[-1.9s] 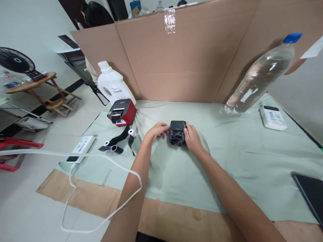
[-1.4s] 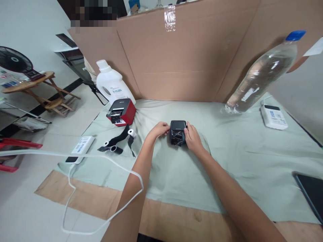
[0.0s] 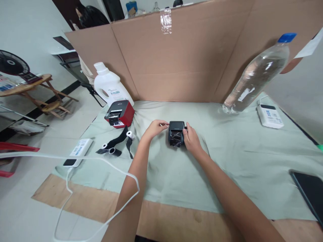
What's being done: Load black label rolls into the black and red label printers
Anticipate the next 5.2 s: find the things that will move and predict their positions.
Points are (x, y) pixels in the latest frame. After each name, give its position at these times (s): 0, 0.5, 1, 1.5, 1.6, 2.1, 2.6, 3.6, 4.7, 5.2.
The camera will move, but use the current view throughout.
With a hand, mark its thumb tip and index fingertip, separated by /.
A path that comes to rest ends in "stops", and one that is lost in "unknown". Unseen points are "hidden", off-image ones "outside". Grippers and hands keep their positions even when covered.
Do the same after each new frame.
black label roll: (130, 135) (130, 135) (130, 135) (130, 135) (130, 135) (130, 135) (130, 135) (129, 135) (178, 127) (178, 126)
black label roll: hidden hidden (176, 127) (178, 128) (178, 128) (128, 119) (113, 154) (121, 156) stops
left hand: (169, 126)/(170, 125) (170, 130)/(172, 121) (171, 115)/(171, 118) (177, 128)/(180, 128) (177, 128)/(180, 128) (132, 122)/(130, 115) (118, 154)/(112, 151) (130, 138)/(128, 131) (172, 139)/(167, 128) (173, 140)/(171, 130)

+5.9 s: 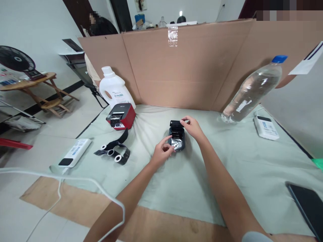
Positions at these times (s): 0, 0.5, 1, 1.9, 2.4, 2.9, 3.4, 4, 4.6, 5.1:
black label printer: (177, 136) (176, 140) (176, 139) (240, 136) (242, 139) stops
red label printer: (122, 116) (122, 116) (122, 116) (122, 116) (122, 116) (122, 115) (168, 122) (173, 131) stops
left hand: (175, 147)/(173, 138) (177, 153)/(177, 152) (176, 153)/(178, 152) (175, 163)/(179, 165) (122, 118)/(127, 116) (111, 116)/(115, 118) (154, 121)/(159, 122) (161, 129)/(164, 130) (162, 130)/(159, 133) (162, 130)/(159, 132)
right hand: (180, 122)/(180, 121) (179, 133)/(178, 129) (176, 133)/(180, 128) (234, 136)/(247, 127) (170, 125)/(174, 116) (120, 125)/(126, 112) (165, 133)/(174, 116) (172, 142)/(183, 127) (173, 143)/(184, 127) unknown

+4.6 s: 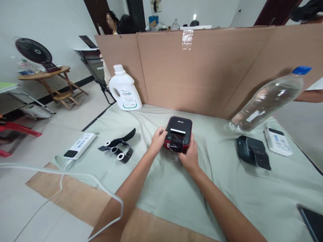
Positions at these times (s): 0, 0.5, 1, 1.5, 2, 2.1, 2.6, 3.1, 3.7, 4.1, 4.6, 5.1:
black label roll: (108, 144) (108, 144) (108, 144) (108, 144) (108, 143) (108, 143) (108, 143) (132, 128) (178, 131) (177, 134) (179, 134) hidden
black label roll: hidden (177, 132) (177, 131) (170, 117) (115, 134) stops
left hand: (167, 132)/(163, 135) (166, 132)/(163, 135) (176, 127)/(179, 126) (169, 122)/(170, 119) (121, 132)/(113, 132) (122, 134)/(114, 134) (111, 146)/(108, 143) (138, 126)/(135, 110) (180, 128)/(187, 129) (180, 132)/(183, 133) (170, 149)/(179, 143) (173, 152)/(182, 147)

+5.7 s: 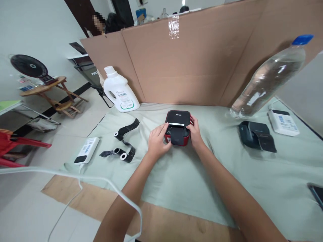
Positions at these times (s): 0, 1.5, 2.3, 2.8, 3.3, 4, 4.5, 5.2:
black label printer: (254, 135) (254, 135) (254, 135) (254, 135) (254, 135) (245, 134) (178, 131) (180, 133)
red label printer: (178, 127) (176, 127) (179, 126) (131, 115) (127, 117) stops
black label roll: (118, 135) (116, 135) (114, 143) stops
left hand: (170, 139)/(168, 123) (118, 135)/(116, 134) (168, 126)/(171, 122) (120, 115)/(124, 112) (115, 120)/(114, 114) (182, 182)/(188, 164) (183, 184)/(189, 167) (172, 129)/(171, 131)
right hand: (187, 126)/(188, 115) (189, 126)/(188, 119) (180, 141)/(185, 124) (129, 123)/(134, 108) (146, 125)/(149, 112) (231, 132)/(242, 125) (172, 131)/(181, 122) (188, 130)/(187, 125)

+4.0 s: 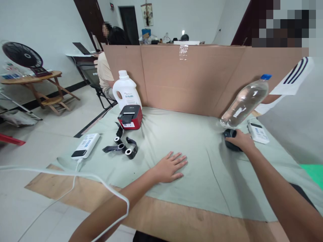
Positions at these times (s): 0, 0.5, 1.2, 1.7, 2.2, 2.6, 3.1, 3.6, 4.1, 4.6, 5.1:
black label printer: (232, 139) (178, 133) (180, 134) (180, 135) (180, 134) (180, 134) (180, 133) stops
black label roll: hidden hidden hidden hidden hidden (180, 130) (180, 130) (181, 128) (149, 132) (147, 137) (147, 137)
black label roll: (118, 140) (118, 140) (118, 140) (118, 140) (118, 140) (118, 140) (118, 140) (118, 140) (118, 140) (119, 131) (123, 122)
left hand: (183, 176)/(187, 162) (183, 178)/(188, 164) (173, 131)/(172, 132) (172, 131)/(171, 132) (173, 130)/(175, 126) (176, 124)/(176, 123) (177, 124)/(175, 124) (180, 128)/(181, 125) (151, 134)/(146, 134) (130, 132)/(123, 133) (129, 125)/(126, 120)
right hand: (221, 137)/(230, 132) (173, 133)/(181, 126) (187, 132)/(186, 128) stops

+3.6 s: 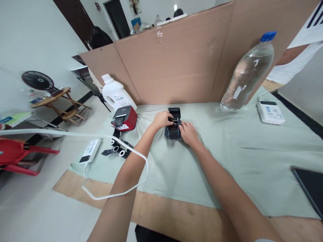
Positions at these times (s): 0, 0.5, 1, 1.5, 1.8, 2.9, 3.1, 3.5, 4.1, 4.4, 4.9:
black label roll: (173, 122) (140, 132) (139, 137) stops
black label roll: (114, 143) (114, 143) (113, 135) (111, 127) (142, 122) (173, 125) (173, 124) (172, 125) hidden hidden hidden
left hand: (172, 122)/(173, 119) (142, 134)/(138, 134) (122, 135)/(116, 137) (115, 130)/(113, 125) (148, 125)/(143, 113) (173, 121)/(178, 119) (171, 120)/(174, 119) (171, 137)/(163, 131) (168, 140)/(166, 133) stops
right hand: (180, 126)/(180, 121) (181, 125)/(180, 121) (181, 125)/(181, 120) (181, 125)/(181, 120) (182, 124)/(181, 120) (182, 123)/(181, 120) (183, 123)/(181, 120) (180, 117)/(181, 112) (175, 122)/(177, 117) (175, 124)/(175, 117) (166, 130)/(173, 117)

